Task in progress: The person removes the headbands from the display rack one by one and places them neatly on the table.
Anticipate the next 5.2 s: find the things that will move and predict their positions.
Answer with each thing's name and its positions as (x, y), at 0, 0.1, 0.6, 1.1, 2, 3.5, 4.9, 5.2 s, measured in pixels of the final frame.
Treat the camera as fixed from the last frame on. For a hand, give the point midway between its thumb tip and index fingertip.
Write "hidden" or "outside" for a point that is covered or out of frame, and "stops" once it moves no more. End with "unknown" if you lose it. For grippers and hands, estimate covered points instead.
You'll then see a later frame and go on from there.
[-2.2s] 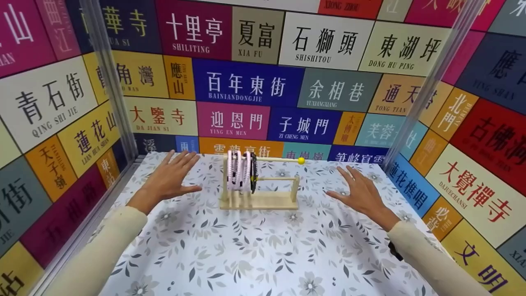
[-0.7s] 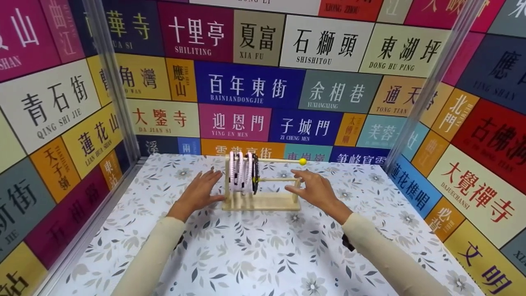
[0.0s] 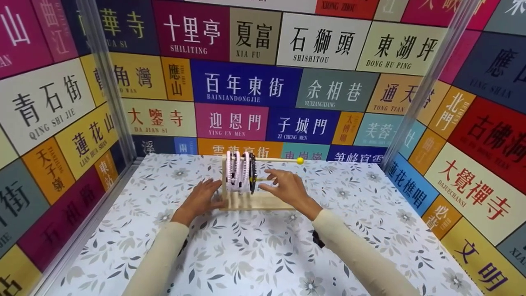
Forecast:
black headband: (253, 173) (253, 173) (253, 173) (253, 172) (257, 172) (281, 157) (311, 176) (310, 178)
right hand: (267, 175) (265, 176) (258, 179) (258, 181) (265, 178) (294, 164) (325, 181) (324, 181)

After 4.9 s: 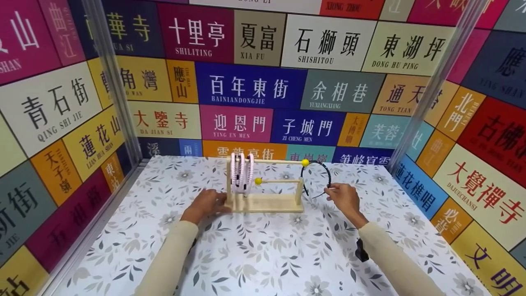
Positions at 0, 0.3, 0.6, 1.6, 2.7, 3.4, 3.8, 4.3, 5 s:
black headband: (316, 178) (315, 180) (312, 189) (312, 190) (310, 192) stops
right hand: (330, 183) (330, 183) (330, 182) (334, 185) (328, 190) (331, 188) (321, 184) (307, 176) (278, 175)

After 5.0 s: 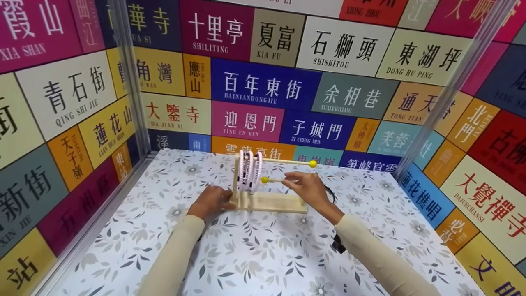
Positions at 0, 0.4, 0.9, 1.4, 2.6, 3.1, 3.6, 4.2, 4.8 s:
pale pink toothed headband: (258, 171) (258, 171) (257, 171) (259, 170) (266, 158) (274, 153) (283, 151) (296, 150) (310, 149)
right hand: (288, 175) (270, 178) (260, 184) (263, 181) (276, 170) (284, 165) (294, 165) (307, 163) (322, 163)

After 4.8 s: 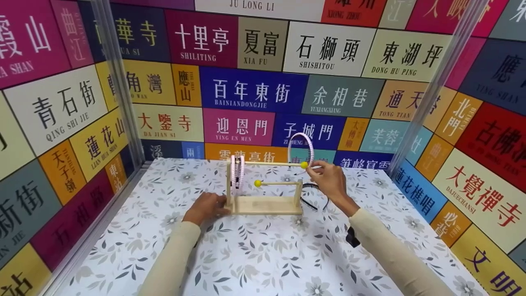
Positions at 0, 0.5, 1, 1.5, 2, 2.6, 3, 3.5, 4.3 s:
pale pink toothed headband: (301, 150) (314, 153) (330, 165) (347, 181) (346, 192) (347, 198) stops
right hand: (312, 164) (325, 165) (343, 175) (359, 188) (360, 195) (369, 198) (367, 202) (365, 201) (358, 190)

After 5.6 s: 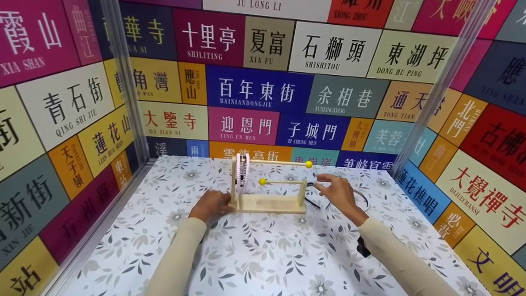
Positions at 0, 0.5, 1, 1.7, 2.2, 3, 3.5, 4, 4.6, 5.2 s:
pale pink toothed headband: (246, 172) (246, 172) (246, 172) (246, 172) (246, 172) (246, 171) (247, 169) (252, 166) (263, 159) (281, 155)
right hand: (319, 176) (300, 175) (283, 177) (267, 177) (254, 179) (250, 183) (256, 179) (264, 174) (276, 167) (295, 164)

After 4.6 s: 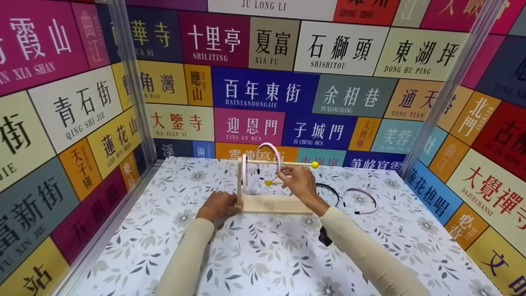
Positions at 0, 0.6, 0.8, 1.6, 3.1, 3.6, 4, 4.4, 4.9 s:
pale pink toothed headband: (269, 160) (287, 156) (294, 157) (313, 157) (330, 202) (333, 216) (330, 226) stops
right hand: (282, 167) (301, 165) (308, 165) (327, 165) (352, 203) (356, 217) (358, 222) (359, 221) (354, 210)

